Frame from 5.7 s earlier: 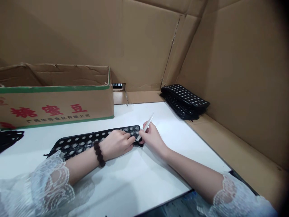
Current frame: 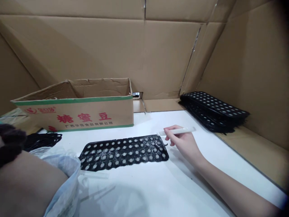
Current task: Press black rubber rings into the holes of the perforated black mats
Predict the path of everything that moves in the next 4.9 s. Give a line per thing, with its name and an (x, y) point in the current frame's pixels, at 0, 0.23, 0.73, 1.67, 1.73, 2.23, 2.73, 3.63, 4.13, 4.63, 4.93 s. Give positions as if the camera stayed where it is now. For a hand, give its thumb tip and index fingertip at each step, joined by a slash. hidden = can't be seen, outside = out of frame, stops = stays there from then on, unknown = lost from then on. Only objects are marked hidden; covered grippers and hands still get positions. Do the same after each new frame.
black perforated mat: (124, 153) (124, 153) (124, 153) (122, 145) stops
white pen-shaped tool: (177, 131) (179, 134) (178, 132) (177, 135) (177, 135) (180, 135) (179, 134) (178, 134) (173, 141) (168, 143) (173, 139)
right hand: (166, 130)/(165, 133) (167, 130)/(168, 134) (168, 130)/(168, 132) (165, 133)/(164, 134) (165, 132)/(164, 134) (168, 134)/(167, 135) (166, 134)/(166, 135) (166, 133)/(166, 134) (163, 136)/(162, 139) (162, 134)/(161, 136) (164, 134)/(163, 135)

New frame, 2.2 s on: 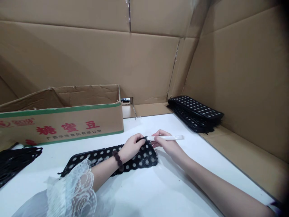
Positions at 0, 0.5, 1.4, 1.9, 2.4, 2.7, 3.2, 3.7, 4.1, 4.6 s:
white pen-shaped tool: (166, 138) (165, 137) (164, 137) (160, 144) (156, 146) (160, 142) (164, 134) stops

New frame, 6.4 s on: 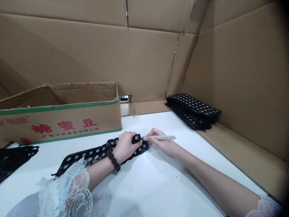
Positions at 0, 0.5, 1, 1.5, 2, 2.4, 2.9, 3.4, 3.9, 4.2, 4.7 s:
black perforated mat: (103, 151) (102, 152) (100, 152) (100, 151) (100, 150) (100, 151) (101, 151) (100, 151) (103, 150) (116, 160) (156, 142)
white pen-shaped tool: (159, 138) (154, 147) (149, 145) (157, 135) (158, 133) (158, 134) (154, 143) (162, 135) (158, 131) (152, 128) (152, 128)
left hand: (141, 142)/(138, 141) (140, 141)/(139, 144) (137, 137)/(136, 139) (141, 137)/(138, 139) (140, 138)/(136, 140) (141, 138)/(137, 139) (140, 139)/(137, 140) (141, 138)/(138, 139) (142, 134)/(137, 138) (132, 125)/(134, 131) (127, 149)/(127, 145)
right hand: (149, 136)/(150, 139) (145, 140)/(145, 141) (142, 137)/(142, 137) (146, 133)/(149, 136) (146, 130)/(150, 134) (146, 132)/(148, 136) (143, 137)/(143, 138) (151, 130)/(151, 131) (157, 126)/(151, 123) (145, 139)/(145, 141) (183, 120)/(178, 117)

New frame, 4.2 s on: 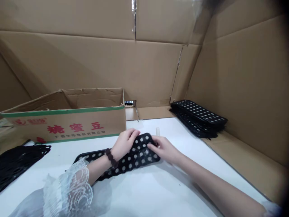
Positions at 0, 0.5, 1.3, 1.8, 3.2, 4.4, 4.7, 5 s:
black perforated mat: (120, 163) (159, 147) (158, 152) (155, 153) (155, 154) (148, 161) (154, 155) (154, 156)
left hand: (137, 130)/(138, 136) (131, 153)/(131, 149) (120, 153)/(119, 157) (123, 158)/(128, 156) (122, 156)/(123, 157) (121, 152)/(121, 154) (124, 163)/(124, 155) (122, 162)/(123, 151)
right hand: (149, 144)/(148, 146) (186, 127)/(181, 124) (123, 162)/(121, 151) (125, 156)/(121, 149) (128, 154)/(122, 149) (141, 135)/(144, 139) (128, 158)/(128, 158) (127, 159)/(120, 154)

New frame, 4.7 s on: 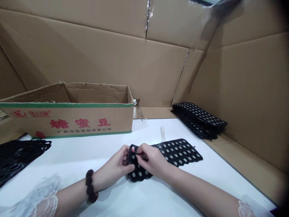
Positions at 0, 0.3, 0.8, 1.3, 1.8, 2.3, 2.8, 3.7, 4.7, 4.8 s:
left hand: (137, 161)/(136, 153) (134, 161)/(133, 150) (135, 159)/(135, 147) (135, 160)/(136, 151) (132, 157)/(134, 148) (136, 158)/(135, 150) (135, 152)/(131, 160) (136, 158)/(135, 162) (140, 168)/(138, 163) (139, 167)/(137, 166)
right hand: (139, 156)/(139, 157) (139, 157)/(131, 152) (138, 157)/(130, 155) (136, 156)/(131, 157) (136, 158)/(130, 155) (139, 143)/(139, 149) (142, 139)/(142, 145) (140, 155)/(132, 150) (147, 145)/(143, 139) (147, 149)/(142, 143)

